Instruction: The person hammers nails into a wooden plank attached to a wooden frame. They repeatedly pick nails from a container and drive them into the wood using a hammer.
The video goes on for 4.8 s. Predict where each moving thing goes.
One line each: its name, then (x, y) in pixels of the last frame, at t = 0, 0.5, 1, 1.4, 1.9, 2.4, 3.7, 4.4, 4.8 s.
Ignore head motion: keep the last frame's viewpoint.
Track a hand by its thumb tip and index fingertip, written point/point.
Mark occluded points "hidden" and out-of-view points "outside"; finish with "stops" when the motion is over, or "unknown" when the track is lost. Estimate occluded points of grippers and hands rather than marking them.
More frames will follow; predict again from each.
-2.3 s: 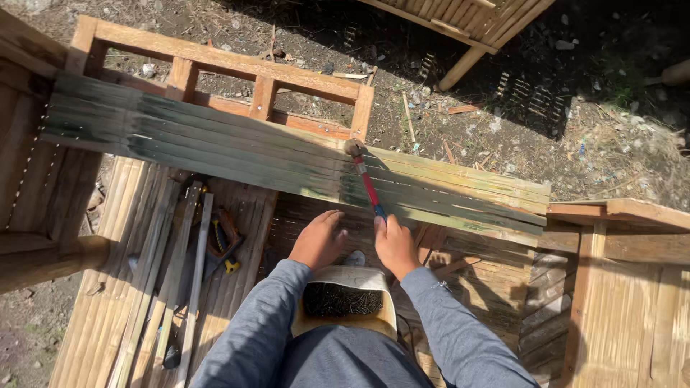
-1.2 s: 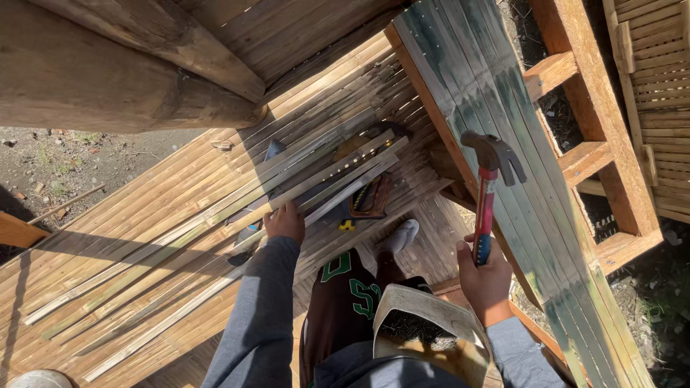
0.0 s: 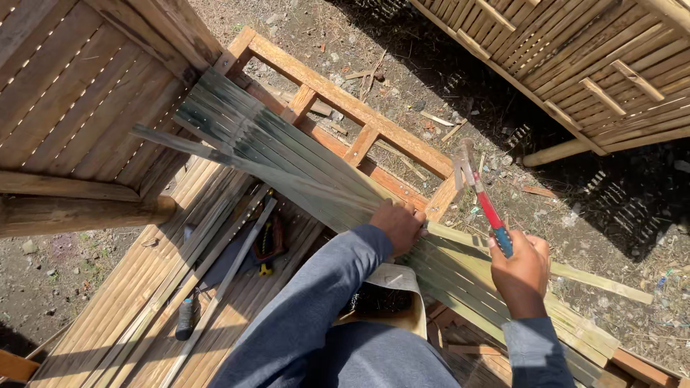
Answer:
claw hammer with red and blue handle: (484, 202) (442, 200) (387, 140) (423, 142) (403, 141) (269, 79) (287, 95) (254, 84) (250, 80)
long thin bamboo slat: (394, 213) (342, 145) stops
small metal nail: hidden hidden hidden hidden (253, 107) (246, 83) hidden hidden hidden
left hand: (423, 233)/(415, 222) (388, 267)/(392, 261) (347, 289)/(353, 279) (339, 265)/(349, 252) (254, 108)/(257, 103) (245, 76)/(241, 71) (297, 116)/(287, 107) (298, 117)/(287, 111) (292, 120)/(285, 102)
right hand: (491, 242)/(502, 239) (441, 233)/(449, 226) (397, 180)/(406, 174) (419, 180)/(430, 178) (406, 171)/(418, 163) (279, 115)/(285, 129) (298, 130)/(304, 151) (265, 118)/(280, 134) (270, 123)/(286, 138)

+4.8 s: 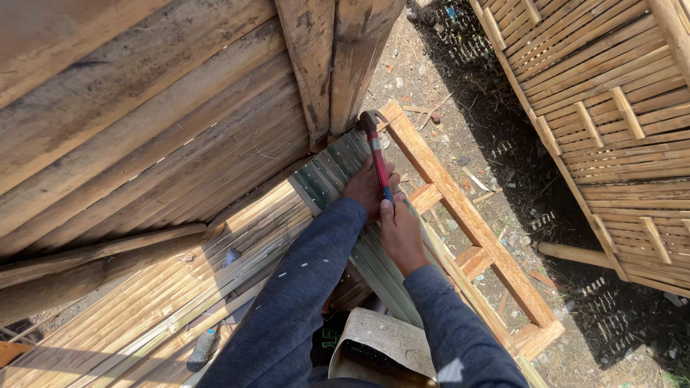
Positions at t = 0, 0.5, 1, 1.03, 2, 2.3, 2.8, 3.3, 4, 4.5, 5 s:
claw hammer with red and blue handle: (378, 162) (389, 182) (388, 178) (380, 180) (469, 265) (454, 254) (465, 256) (458, 267) (435, 253) (471, 250) (450, 240)
left hand: (397, 206)/(394, 182) (377, 375)/(375, 375) (346, 353)/(353, 336) (348, 354)/(354, 339) (432, 210)/(435, 208) (425, 213)/(429, 211) (422, 218)/(428, 213) (450, 259)/(443, 243) (446, 261)/(433, 253) (399, 313)/(411, 287) outside/(389, 385)
right hand: (389, 220)/(391, 230) (391, 219)/(386, 220) (394, 229)/(395, 232) (393, 228)/(394, 233) (465, 314)/(454, 326) (454, 305)/(448, 315) (457, 303)/(447, 315) (449, 313)/(435, 323) (438, 300)/(428, 308) (452, 298)/(435, 300) (442, 282)/(439, 285)

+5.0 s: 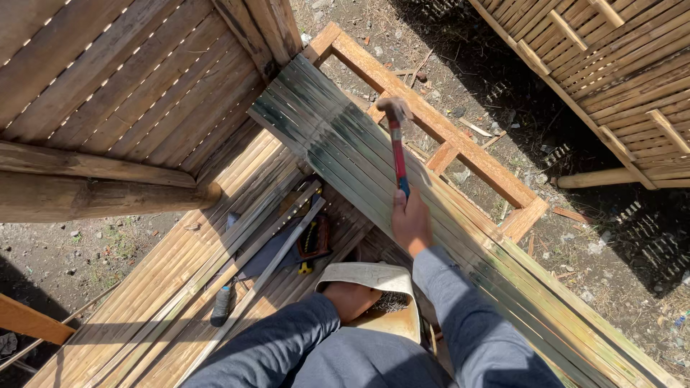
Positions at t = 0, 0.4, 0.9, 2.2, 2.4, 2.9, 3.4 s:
claw hammer with red and blue handle: (398, 151) (392, 145) (389, 151) (453, 225) (545, 269) (499, 248) (453, 229)
left hand: (379, 317)/(377, 304) (374, 319)/(371, 315) (369, 325)/(378, 317) (414, 223)/(420, 206) (406, 288)/(410, 274) (389, 313)/(394, 302) (392, 327)/(395, 315)
right hand: (397, 190)/(401, 200) (394, 196)/(400, 208) (389, 190)/(396, 204) (446, 260)/(444, 270) (491, 301)/(466, 284) (480, 292)/(467, 295) (448, 263)/(452, 269)

